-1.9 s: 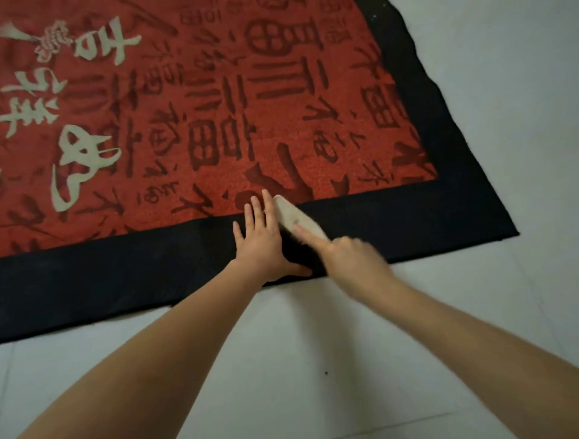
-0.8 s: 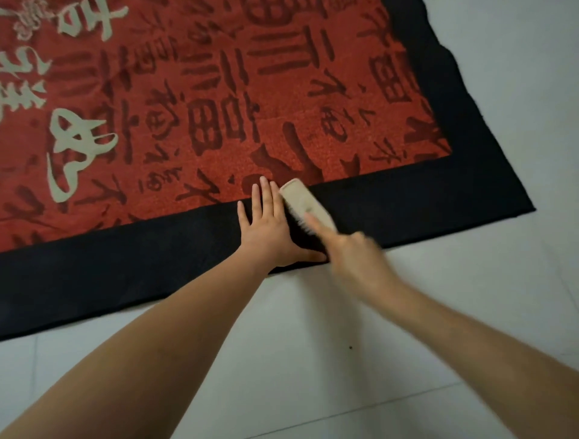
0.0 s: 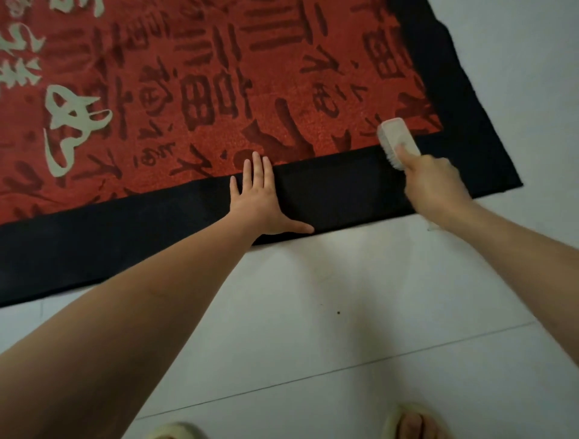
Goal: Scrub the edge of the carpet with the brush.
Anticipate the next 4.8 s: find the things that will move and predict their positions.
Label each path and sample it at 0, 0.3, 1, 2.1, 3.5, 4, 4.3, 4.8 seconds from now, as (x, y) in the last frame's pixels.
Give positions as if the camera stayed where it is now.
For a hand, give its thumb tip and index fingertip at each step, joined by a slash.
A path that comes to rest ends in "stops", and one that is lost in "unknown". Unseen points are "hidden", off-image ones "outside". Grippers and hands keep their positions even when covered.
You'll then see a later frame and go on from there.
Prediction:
white scrub brush: (403, 150) (357, 167) (329, 168) (325, 168) (334, 175) (418, 147) (376, 167) (332, 197)
left hand: (312, 231)/(264, 156) (316, 233)/(328, 197) (350, 243)/(364, 206) (335, 200)/(263, 157) (342, 216)/(277, 151) (344, 218)/(280, 152) (328, 218)/(268, 160) (315, 234)/(252, 172)
right hand: (413, 175)/(400, 154) (370, 184)/(349, 158) (356, 172)/(373, 192) (335, 190)/(322, 162) (363, 195)/(335, 169) (436, 174)/(422, 152) (397, 191)/(376, 164) (346, 225)/(327, 195)

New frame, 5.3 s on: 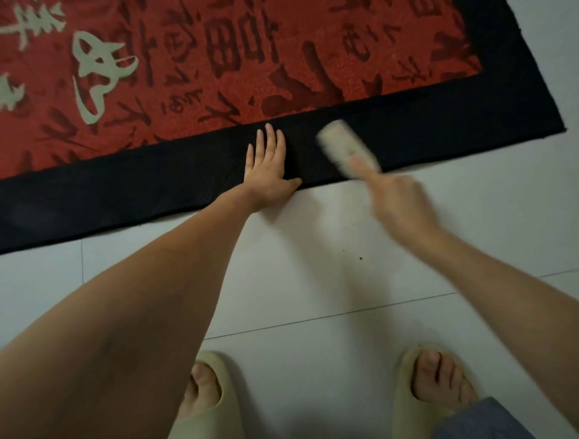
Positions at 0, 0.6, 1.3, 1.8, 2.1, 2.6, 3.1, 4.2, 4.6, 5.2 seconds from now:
white scrub brush: (353, 155) (315, 181) (340, 170) (412, 149) (466, 139) (406, 150) (470, 135) (435, 146) (426, 155) (426, 155)
left hand: (298, 178)/(276, 128) (292, 180)/(275, 129) (291, 178)/(275, 128) (297, 183)/(275, 129) (361, 181)/(323, 119) (387, 163)/(371, 94) (377, 160)/(368, 103) (409, 148)/(375, 102) (404, 154)/(372, 106) (400, 160)/(373, 107)
right hand: (374, 181)/(354, 152) (338, 209)/(317, 179) (360, 198)/(342, 164) (422, 178)/(410, 147) (476, 169)/(470, 137) (423, 182)/(406, 148) (488, 169)/(479, 130) (427, 182)/(429, 147) (428, 197)/(425, 154) (430, 202)/(425, 153)

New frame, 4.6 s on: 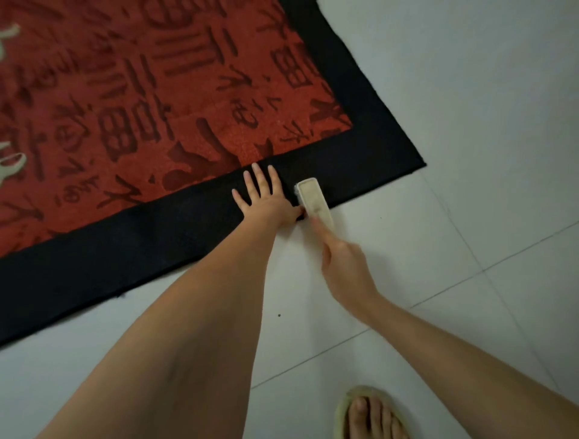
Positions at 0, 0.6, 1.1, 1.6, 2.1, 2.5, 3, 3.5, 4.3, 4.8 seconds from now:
white scrub brush: (316, 208) (314, 209) (316, 178) (315, 221) (313, 182) (343, 168) (318, 147) (319, 148) (354, 133) (295, 170)
left hand: (304, 205)/(268, 167) (302, 211)/(269, 168) (302, 212)/(268, 167) (302, 214)/(268, 170) (302, 213)/(268, 169) (298, 218)/(265, 170) (311, 213)/(259, 151) (313, 214)/(259, 150) (310, 217)/(268, 149) (293, 218)/(263, 151)
right hand: (327, 244)/(314, 208) (328, 248)/(312, 208) (335, 205)/(314, 176) (333, 260)/(314, 220) (328, 210)/(311, 182) (349, 200)/(343, 168) (326, 171)/(312, 147) (338, 167)/(319, 147) (367, 155)/(355, 131) (311, 193)/(297, 166)

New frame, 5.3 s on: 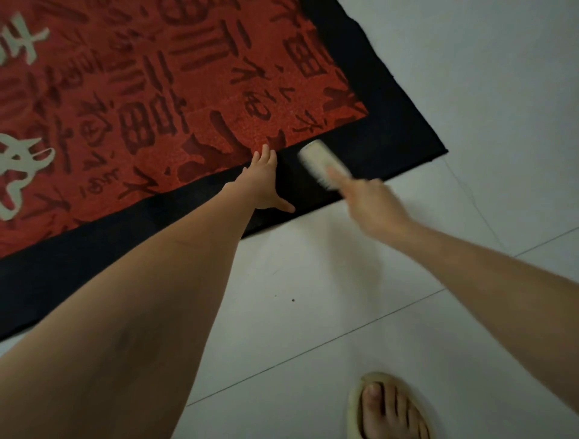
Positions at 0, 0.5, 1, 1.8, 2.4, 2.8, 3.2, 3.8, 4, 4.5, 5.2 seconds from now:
white scrub brush: (327, 169) (356, 177) (363, 181) (385, 172) (426, 157) (428, 153) (380, 159) (442, 123) (395, 124) (409, 112) (391, 115)
left hand: (291, 212)/(270, 147) (286, 215)/(268, 149) (317, 196)/(323, 132) (326, 205)/(368, 138) (351, 188)/(359, 126) (366, 180)/(357, 118) (365, 173)/(355, 118) (375, 167)/(361, 117) (371, 152)/(357, 99) (382, 158)/(360, 95) (385, 157)/(364, 95)
right hand: (350, 188)/(331, 163) (371, 207)/(352, 172) (391, 202)/(370, 164) (402, 201)/(389, 166) (433, 182)/(426, 154) (430, 174)/(420, 162) (388, 181)/(378, 165) (446, 145)/(443, 122) (409, 143)/(401, 120) (409, 130)/(407, 106) (407, 137)/(397, 114)

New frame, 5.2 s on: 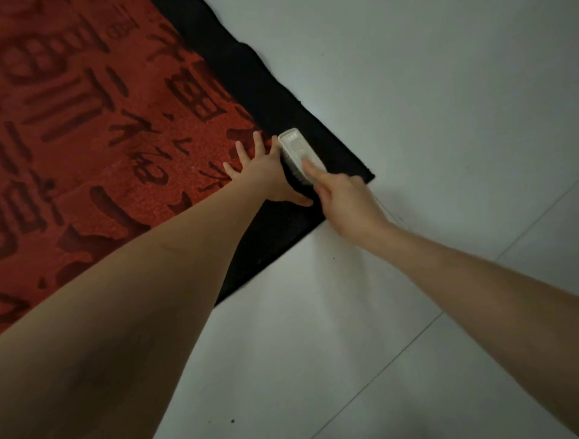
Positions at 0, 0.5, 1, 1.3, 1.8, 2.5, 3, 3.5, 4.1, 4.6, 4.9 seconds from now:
white scrub brush: (303, 160) (345, 132) (320, 158) (330, 153) (357, 155) (378, 146) (362, 154) (342, 144) (339, 152) (365, 189) (375, 161)
left hand: (310, 204)/(272, 136) (313, 208)/(285, 137) (309, 208)/(300, 133) (307, 207)/(322, 146) (324, 215)/(325, 142) (338, 188)/(319, 150) (344, 194)/(317, 130) (342, 193)/(309, 121) (343, 196)/(309, 123) (337, 208)/(331, 146) (337, 197)/(337, 152)
right hand: (325, 182)/(310, 157) (344, 158)/(344, 124) (333, 181)/(322, 150) (342, 186)/(329, 152) (367, 178)/(361, 146) (386, 179)/(377, 143) (374, 184)/(364, 149) (348, 171)/(334, 144) (348, 177)/(333, 150) (380, 225)/(365, 186) (373, 194)/(377, 157)

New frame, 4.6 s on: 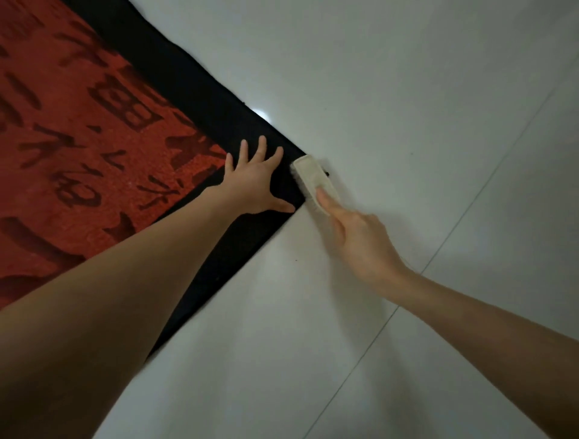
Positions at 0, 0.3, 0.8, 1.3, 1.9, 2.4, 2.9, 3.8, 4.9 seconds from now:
white scrub brush: (317, 186) (323, 156) (199, 296) (305, 191) (267, 156) (254, 150) (275, 193) (316, 156) hidden
left hand: (292, 207)/(279, 145) (291, 196)/(286, 150) (251, 168)/(269, 161) (242, 146)/(248, 138) (195, 186)/(197, 157) (225, 208)/(195, 166) (247, 235)/(219, 166) (248, 238)/(219, 168) unknown
right hand: (335, 221)/(316, 182) (324, 190)/(325, 152) (259, 293)/(206, 280) (325, 218)/(307, 189) (291, 174)/(272, 151) (275, 179)/(256, 152) (296, 218)/(277, 192) (332, 183)/(320, 152) unknown

